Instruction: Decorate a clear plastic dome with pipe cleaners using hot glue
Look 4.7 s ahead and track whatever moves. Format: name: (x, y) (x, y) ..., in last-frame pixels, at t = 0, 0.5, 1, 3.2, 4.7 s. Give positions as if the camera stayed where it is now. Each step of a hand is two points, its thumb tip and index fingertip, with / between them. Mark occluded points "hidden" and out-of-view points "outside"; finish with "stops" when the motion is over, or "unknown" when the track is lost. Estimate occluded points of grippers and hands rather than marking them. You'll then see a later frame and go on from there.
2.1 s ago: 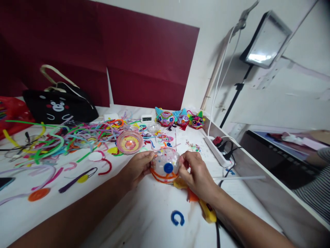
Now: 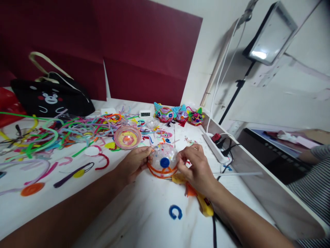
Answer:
clear dome with orange trim and blue nose: (163, 161) (159, 154) (157, 154) (157, 159) (157, 159)
left hand: (156, 149)/(153, 154) (146, 147)/(147, 148) (146, 148)/(146, 149) unknown
right hand: (180, 158)/(178, 163) (200, 145)/(200, 150) (200, 144)/(199, 150) (168, 135)/(169, 133) (163, 130)/(168, 130)

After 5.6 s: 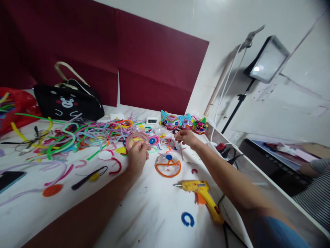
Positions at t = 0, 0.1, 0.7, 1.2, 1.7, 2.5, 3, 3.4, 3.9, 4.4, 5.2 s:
light pink eye with blue center: (153, 141) (151, 140) (150, 141) (150, 141) (152, 142) (157, 146) stops
right hand: (172, 136)/(173, 137) (172, 136)/(172, 136) (162, 138)/(162, 137) (170, 137)/(170, 136) (159, 140)/(160, 140) (155, 127)/(155, 127) (145, 131)/(145, 129) (147, 132)/(146, 130) (147, 127)/(147, 125) (155, 129)/(151, 125) (164, 136)/(160, 133)

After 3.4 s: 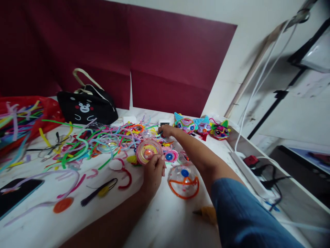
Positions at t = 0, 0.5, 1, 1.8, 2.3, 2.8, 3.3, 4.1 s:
clear dome with orange trim and blue nose: (183, 182) (183, 182) (183, 182) (183, 182) (183, 182) (185, 180) (186, 177) (188, 173)
light pink eye with blue center: (170, 156) (170, 156) (170, 156) (171, 155) (177, 161) (200, 167) (199, 169) (202, 166)
left hand: (164, 157)/(164, 167) (164, 157)/(164, 165) (164, 156)/(164, 165) (165, 157)/(164, 166) (170, 160)/(169, 169) (187, 191)/(181, 163) (184, 192)/(179, 160) (185, 186)/(180, 154)
right hand: (159, 137)/(158, 134) (159, 131)/(159, 129) (169, 134)/(164, 130) (179, 144)/(174, 140) (178, 160)/(178, 157) (202, 167)/(199, 163) (201, 170)/(198, 165) (203, 169)/(200, 162)

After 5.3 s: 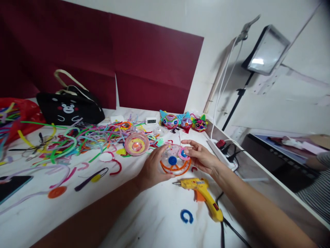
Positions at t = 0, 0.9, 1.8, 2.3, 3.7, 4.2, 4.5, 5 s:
clear dome with orange trim and blue nose: (174, 160) (205, 154) (198, 161) (197, 160) (194, 165) (193, 165) (193, 163) (194, 159)
dome with pink and yellow rings: (137, 144) (129, 141) (140, 156) (143, 156) (153, 153) stops
light pink eye with blue center: (184, 153) (217, 148) (209, 154) (208, 154) (203, 158) (202, 159) (203, 159) (202, 156)
magenta eye with purple bead: hidden hidden hidden hidden hidden hidden (149, 150) (166, 156)
left hand: (172, 175)/(168, 145) (121, 138)/(118, 132) (138, 149)/(137, 146) (134, 141)/(134, 144) (134, 145)/(129, 147) (122, 147)/(122, 146) (149, 155)/(133, 156) (165, 161)/(161, 166)
right hand: (185, 152)/(183, 143) (219, 147)/(216, 138) (211, 152)/(207, 142) (209, 151)/(205, 142) (204, 156)/(201, 145) (203, 156)/(200, 146) (204, 156)/(201, 145) (205, 154)/(203, 143)

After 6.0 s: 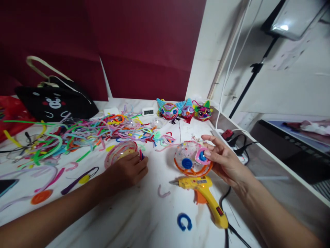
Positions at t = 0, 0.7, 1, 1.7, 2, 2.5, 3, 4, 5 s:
clear dome with orange trim and blue nose: (192, 159) (184, 157) (168, 156) stops
dome with pink and yellow rings: (122, 152) (112, 148) (109, 147) (109, 151) (109, 151) (105, 150) (103, 145) (104, 145) (106, 138)
light pink eye with blue center: (203, 156) (191, 151) (170, 148) (177, 145) (174, 138) hidden hidden hidden hidden
magenta eye with purple bead: (141, 156) hidden hidden (129, 158) stops
left hand: (144, 166)/(144, 168) (125, 151)/(126, 148) (123, 151)/(123, 137) (125, 157)/(122, 139) (123, 160)/(121, 140) (120, 159)/(121, 139) (110, 152)/(109, 134) (111, 151)/(109, 136) (116, 144)/(111, 125)
right hand: (205, 153)/(204, 138) (193, 148)/(194, 137) (171, 146)/(174, 136) (175, 145)/(177, 143) (172, 136)/(174, 137) (152, 139)/(147, 132) (160, 128)/(162, 126) (157, 131)/(158, 130) (179, 131)/(180, 128)

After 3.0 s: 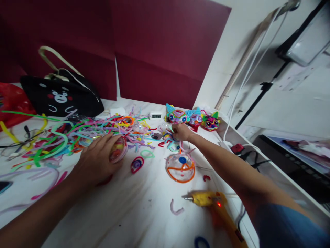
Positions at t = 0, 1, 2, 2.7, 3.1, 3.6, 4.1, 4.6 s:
dome with pink and yellow rings: (118, 149) (117, 149) (123, 143) (148, 146) stops
left hand: (120, 157)/(119, 137) (120, 155)/(119, 138) (129, 149)/(125, 128) (110, 105)/(111, 104) (74, 151)/(67, 149) (57, 157)/(54, 154) (67, 155)/(64, 151) (60, 140)/(58, 132)
right hand: (170, 135)/(171, 132) (167, 137)/(167, 136) (196, 141)/(196, 138) (246, 199)/(234, 189) (240, 189)/(233, 183) (236, 187)/(229, 182) (238, 197)/(231, 192) (247, 207)/(237, 201)

